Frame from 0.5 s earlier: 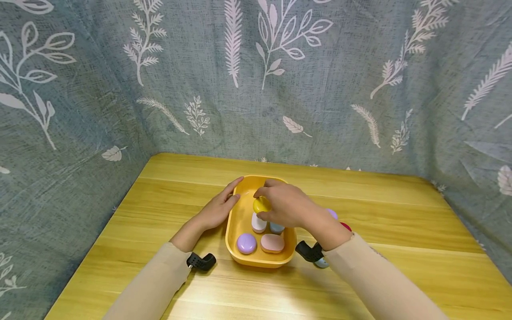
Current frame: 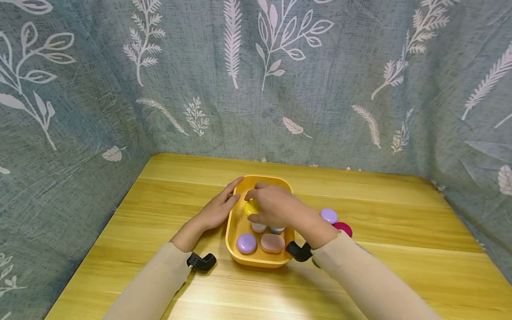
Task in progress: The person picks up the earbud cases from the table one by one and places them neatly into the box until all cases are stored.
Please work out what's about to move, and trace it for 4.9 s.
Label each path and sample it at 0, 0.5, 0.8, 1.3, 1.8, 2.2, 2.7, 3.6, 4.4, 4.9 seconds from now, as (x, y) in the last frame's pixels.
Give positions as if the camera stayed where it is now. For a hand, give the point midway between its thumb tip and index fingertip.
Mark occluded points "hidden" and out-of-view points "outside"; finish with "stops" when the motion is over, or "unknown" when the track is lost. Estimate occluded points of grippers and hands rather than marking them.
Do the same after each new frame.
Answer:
round yellow earbud case: (253, 209) (248, 214) (245, 217) (244, 222) (243, 219) (243, 220) (244, 223) (244, 225) (249, 223) (249, 223)
right hand: (253, 208) (250, 214) (247, 217) (246, 221) (247, 219) (246, 220) (246, 222) (247, 223) (256, 207) (266, 204)

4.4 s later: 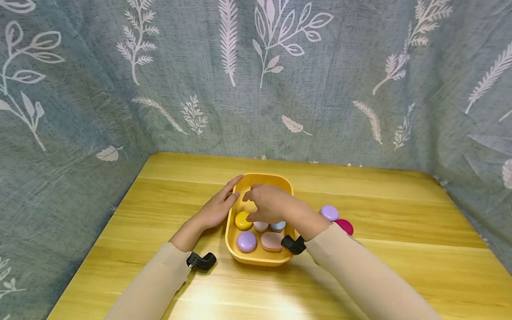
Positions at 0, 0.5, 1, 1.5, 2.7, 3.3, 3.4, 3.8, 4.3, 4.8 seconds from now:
right hand: (251, 208) (261, 205) (276, 205) (285, 204) (312, 202) (321, 206) (322, 208) (324, 213) stops

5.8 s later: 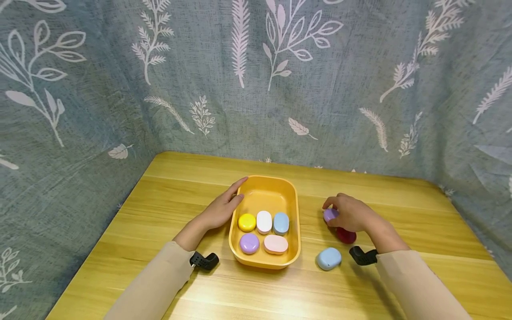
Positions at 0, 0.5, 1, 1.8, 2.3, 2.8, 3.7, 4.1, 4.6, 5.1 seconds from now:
round purple earbud case: (331, 215) (328, 214) (322, 208) (313, 197) (308, 194) (302, 191) (292, 188) (289, 190) (284, 193) (281, 194)
right hand: (328, 215) (325, 213) (319, 206) (311, 198) (306, 195) (301, 192) (291, 190) (288, 191) (283, 194) (281, 195)

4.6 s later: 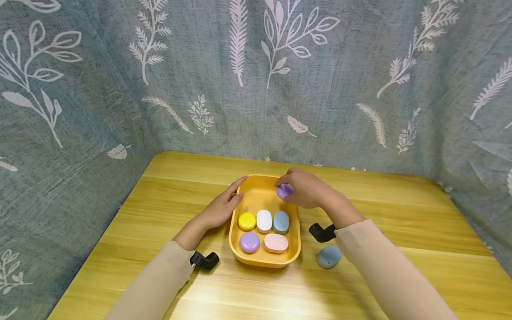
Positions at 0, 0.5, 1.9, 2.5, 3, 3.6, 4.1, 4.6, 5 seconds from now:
round purple earbud case: (285, 191) (281, 192) (279, 200) stops
right hand: (284, 192) (282, 193) (277, 199) (280, 201) (280, 202) (281, 201) (282, 198) (287, 196) (293, 199)

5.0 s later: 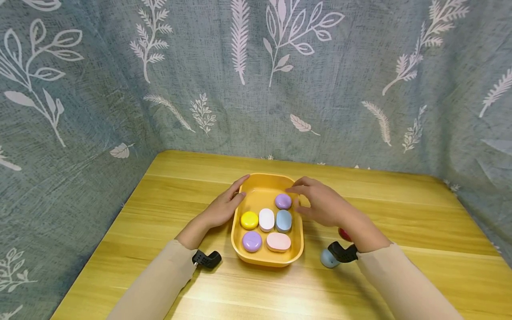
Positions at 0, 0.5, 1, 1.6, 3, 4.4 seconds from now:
light blue oval earbud case: (331, 257) (331, 257) (331, 257) (331, 257) (330, 255) (326, 236)
right hand: (296, 198) (307, 207) (312, 217) (317, 235) (324, 254) (321, 233)

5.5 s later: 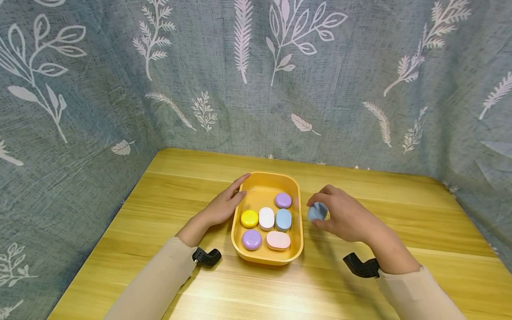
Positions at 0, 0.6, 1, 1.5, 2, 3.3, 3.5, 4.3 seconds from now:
light blue oval earbud case: (318, 212) (311, 205) (304, 201) (297, 198) (293, 196) (280, 196) (278, 196) (275, 195)
right hand: (314, 213) (308, 205) (302, 201) (295, 198) (290, 195) (277, 195) (276, 195) (273, 193)

